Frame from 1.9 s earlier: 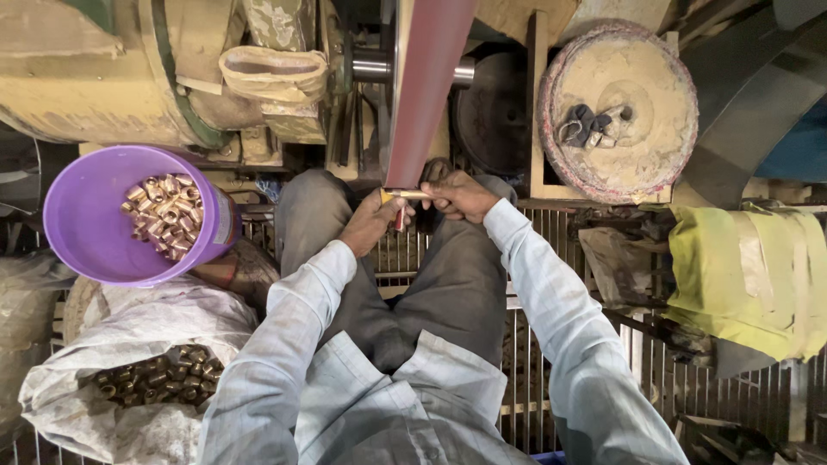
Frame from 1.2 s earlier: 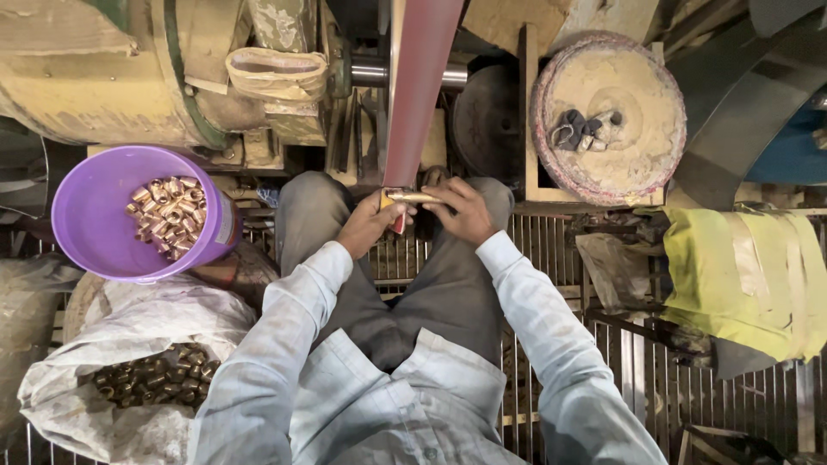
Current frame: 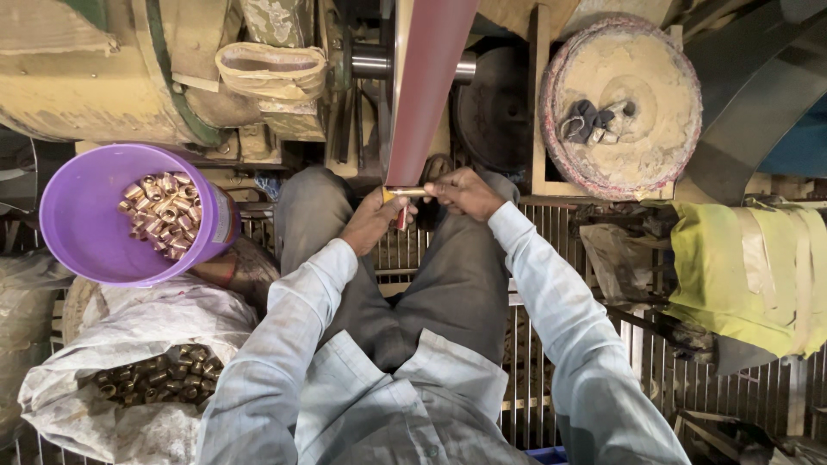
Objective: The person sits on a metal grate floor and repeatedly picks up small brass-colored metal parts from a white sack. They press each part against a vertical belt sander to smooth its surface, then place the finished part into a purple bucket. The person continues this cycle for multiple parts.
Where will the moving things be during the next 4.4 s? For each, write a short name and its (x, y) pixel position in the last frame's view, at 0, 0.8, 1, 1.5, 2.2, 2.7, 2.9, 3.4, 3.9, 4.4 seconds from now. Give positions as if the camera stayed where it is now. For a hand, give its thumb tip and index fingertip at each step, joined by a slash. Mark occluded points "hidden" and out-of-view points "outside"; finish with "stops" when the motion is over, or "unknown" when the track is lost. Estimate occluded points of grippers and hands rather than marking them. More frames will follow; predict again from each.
brass holding rod: (419, 192) (415, 267) (398, 321) (340, 354) (365, 351) (429, 273) (433, 243) (429, 197) stops
pliers with red and yellow handles: (394, 204) (383, 266) (364, 317) (303, 346) (311, 360) (388, 291) (396, 258) (398, 211) stops
small brass sleeve: (401, 191) (392, 264) (373, 316) (316, 345) (326, 347) (401, 272) (407, 242) (406, 196) stops
left hand: (404, 198)/(410, 194) (393, 278)/(391, 244) (368, 332)/(383, 297) (307, 331)/(318, 331) (293, 325)/(330, 343) (380, 276)/(401, 263) (397, 245)/(415, 236) (392, 198)/(408, 204) stops
right hand: (430, 187)/(429, 201) (435, 269)/(434, 291) (417, 329)/(414, 348) (350, 346)/(362, 373) (358, 369)/(358, 346) (436, 280)/(433, 260) (441, 249)/(438, 230) (436, 202)/(436, 188) (435, 197)/(433, 188) (433, 195)/(435, 191)

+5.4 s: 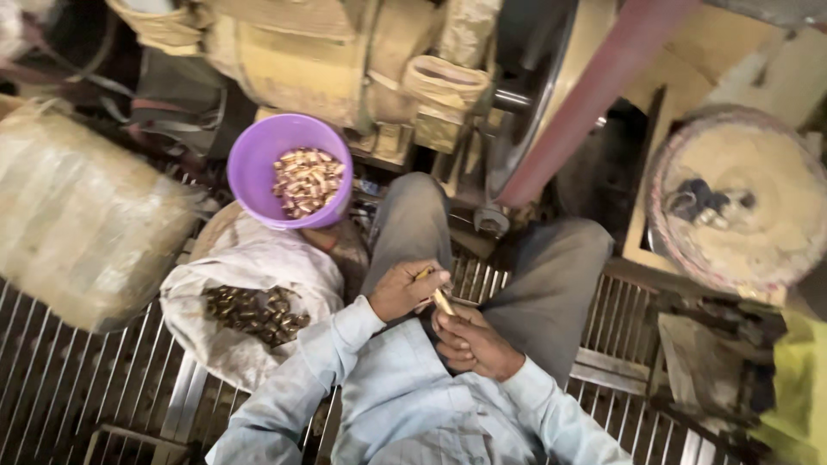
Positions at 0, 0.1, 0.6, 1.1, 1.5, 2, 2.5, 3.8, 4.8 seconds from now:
brass holding rod: (445, 305) (436, 306) (444, 310) (453, 310) (448, 312) (449, 317) (448, 316) (485, 328) (499, 319)
pliers with red and yellow handles: (425, 278) (417, 290) hidden hidden hidden hidden hidden (448, 325) (467, 278)
small brass sleeve: hidden hidden hidden hidden hidden hidden (343, 288) (457, 307) (476, 300)
left hand: (444, 277)/(444, 290) (429, 272)/(431, 288) (283, 167)/(273, 172) (213, 212)/(223, 210) (296, 311)/(290, 305) (293, 293)/(290, 299) (338, 298)/(349, 280) (458, 316)/(470, 304) (465, 275)/(468, 259)
right hand: (442, 315)/(441, 327) (429, 316)/(427, 323) (440, 320)/(446, 312) (447, 319)/(451, 308) (441, 321)/(445, 310) (443, 325)/(450, 312) (444, 326)/(452, 309) (471, 337)/(469, 318) (486, 327)/(489, 311)

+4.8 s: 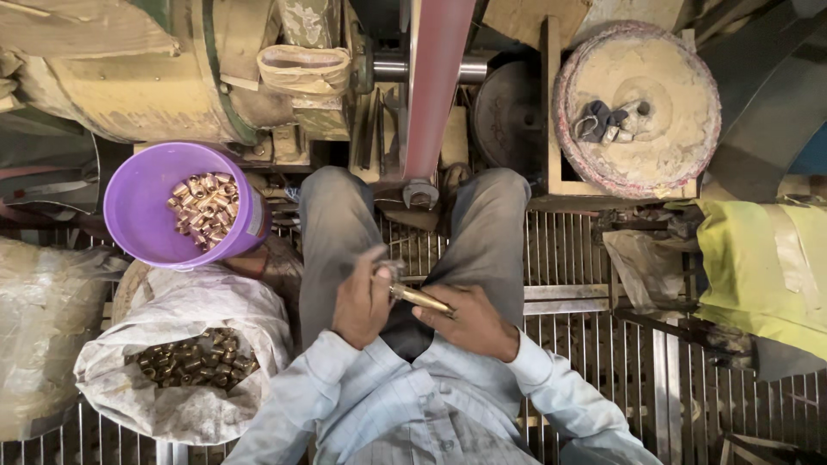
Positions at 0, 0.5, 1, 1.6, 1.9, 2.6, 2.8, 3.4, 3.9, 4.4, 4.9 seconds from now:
brass holding rod: (429, 302) (433, 287) (416, 266) (427, 260) (443, 256) (449, 197) (446, 184) (445, 179) (447, 180) (443, 181) (437, 196)
pliers with red and yellow handles: (386, 271) (391, 296) (395, 265) (392, 268) (396, 258) (408, 209) (410, 199) (410, 194) (410, 194) (410, 196) (408, 205)
small brass sleeve: (401, 291) (403, 283) (404, 264) (406, 256) (417, 252) (423, 198) (422, 185) (422, 180) (422, 181) (421, 182) (420, 195)
left hand: (382, 269)/(383, 251) (382, 277)/(405, 270) (400, 260)/(396, 252) (396, 252)/(397, 248) (395, 247)/(394, 237) (415, 204)/(422, 202) (418, 191)/(426, 194) (417, 185)/(424, 187) (418, 185)/(424, 187) (416, 188)/(425, 187) (416, 200)/(422, 195)
right hand: (417, 314)/(418, 297) (422, 299)/(423, 283) (415, 275)/(421, 258) (414, 269)/(416, 256) (433, 264)/(435, 249) (444, 205)/(444, 189) (443, 193)/(444, 176) (442, 186)/(443, 171) (441, 187)/(441, 173) (441, 188)/(440, 171) (448, 193)/(442, 195)

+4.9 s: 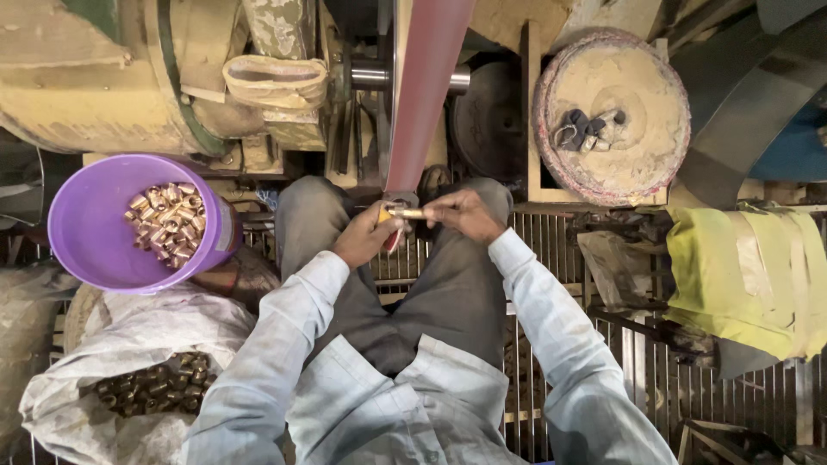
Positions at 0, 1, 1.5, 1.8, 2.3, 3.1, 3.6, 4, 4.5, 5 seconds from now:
brass holding rod: (420, 214) (424, 198) (423, 197) (418, 197) (427, 230) (419, 196) (414, 195) (415, 197) (433, 214) (416, 197)
pliers with red and yellow handles: (390, 225) (389, 211) (390, 208) (391, 210) (391, 240) (388, 210) (387, 208) (390, 211) (390, 225) (388, 212)
small brass sleeve: (402, 213) (400, 197) (401, 196) (400, 196) (406, 230) (399, 196) (397, 195) (399, 197) (402, 212) (397, 197)
left hand: (398, 220)/(404, 213) (399, 202)/(405, 207) (399, 199)/(406, 202) (399, 198)/(407, 202) (402, 241)/(408, 222) (399, 203)/(404, 203) (399, 202)/(403, 201) (400, 204)/(405, 202) (402, 224)/(408, 208) (399, 205)/(406, 204)
right hand: (431, 211)/(425, 212) (424, 206)/(422, 190) (424, 200)/(421, 189) (424, 196)/(424, 204) (433, 242)/(432, 221) (422, 202)/(421, 188) (422, 197)/(420, 191) (426, 190)/(426, 204) (433, 227)/(433, 207) (424, 205)/(424, 187)

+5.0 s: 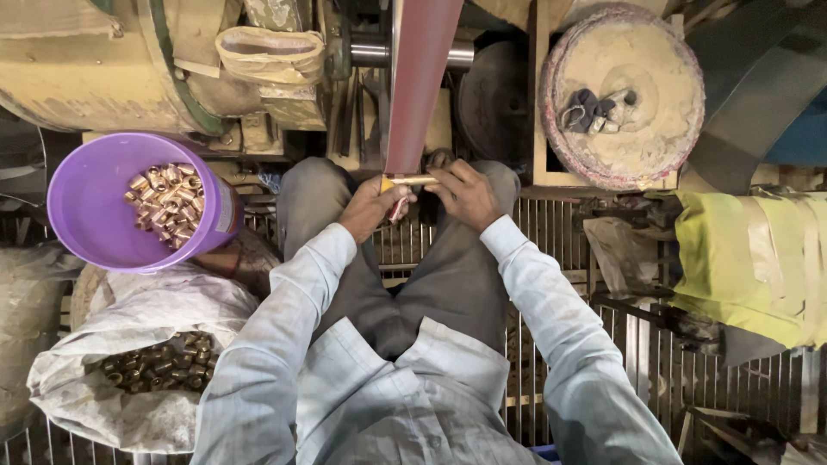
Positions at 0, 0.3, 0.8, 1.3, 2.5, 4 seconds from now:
brass holding rod: (421, 180) (420, 179) (418, 179) (423, 179) (420, 178) (304, 320)
pliers with red and yellow handles: (393, 195) (392, 194) (392, 193) (393, 193) (391, 193) (276, 319)
small brass sleeve: (402, 180) (400, 179) (399, 179) (401, 178) (398, 179) (278, 311)
left hand: (403, 188)/(411, 186) (403, 186)/(408, 186) (403, 185)/(407, 185) (405, 185)/(410, 186) (402, 185)/(406, 190) (257, 295)/(288, 294)
right hand: (430, 188)/(430, 169) (428, 187)/(428, 173) (426, 180)/(429, 187) (430, 170)/(438, 193) (428, 186)/(429, 170) (315, 336)/(325, 322)

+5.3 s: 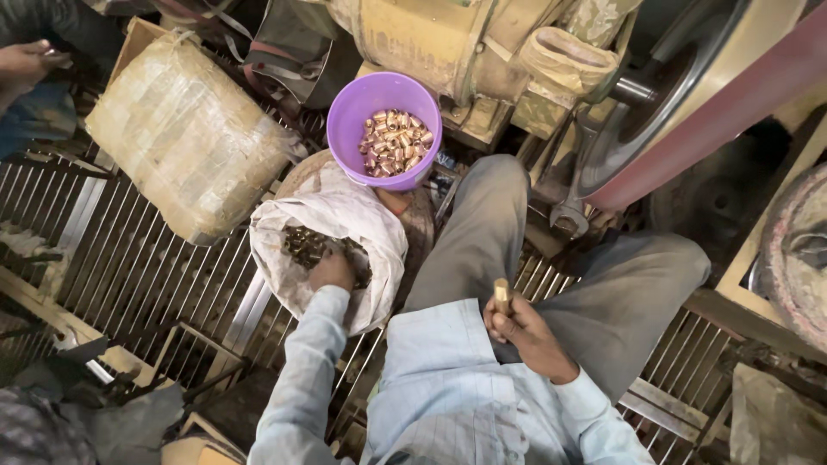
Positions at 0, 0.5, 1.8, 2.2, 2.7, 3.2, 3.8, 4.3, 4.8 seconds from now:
brass holding rod: (501, 297) (485, 303) (533, 317) (541, 306) (535, 299) (545, 300) (563, 294) (576, 305) (621, 247)
pliers with red and yellow handles: hidden hidden (492, 295) (494, 267) (511, 294) (519, 276) (521, 271) (542, 283) (574, 236)
small brass sleeve: hidden hidden (512, 299) (521, 288) (525, 290) (527, 284) (544, 275) (554, 287) (595, 234)
left hand: (343, 259)/(329, 242) (353, 249)/(338, 241) (503, 313)/(520, 277) (499, 256)/(500, 247) (527, 264)/(527, 278) (523, 273)/(527, 261) (521, 249)/(531, 255) (544, 301)/(559, 276) (586, 240)/(593, 236)
right hand: (497, 316)/(490, 312) (484, 319)/(491, 307) (530, 327)/(538, 304) (545, 321)/(557, 302) (544, 316)/(549, 296) (536, 300)/(536, 285) (569, 304)/(556, 311) (585, 318)/(570, 316) (614, 253)/(622, 235)

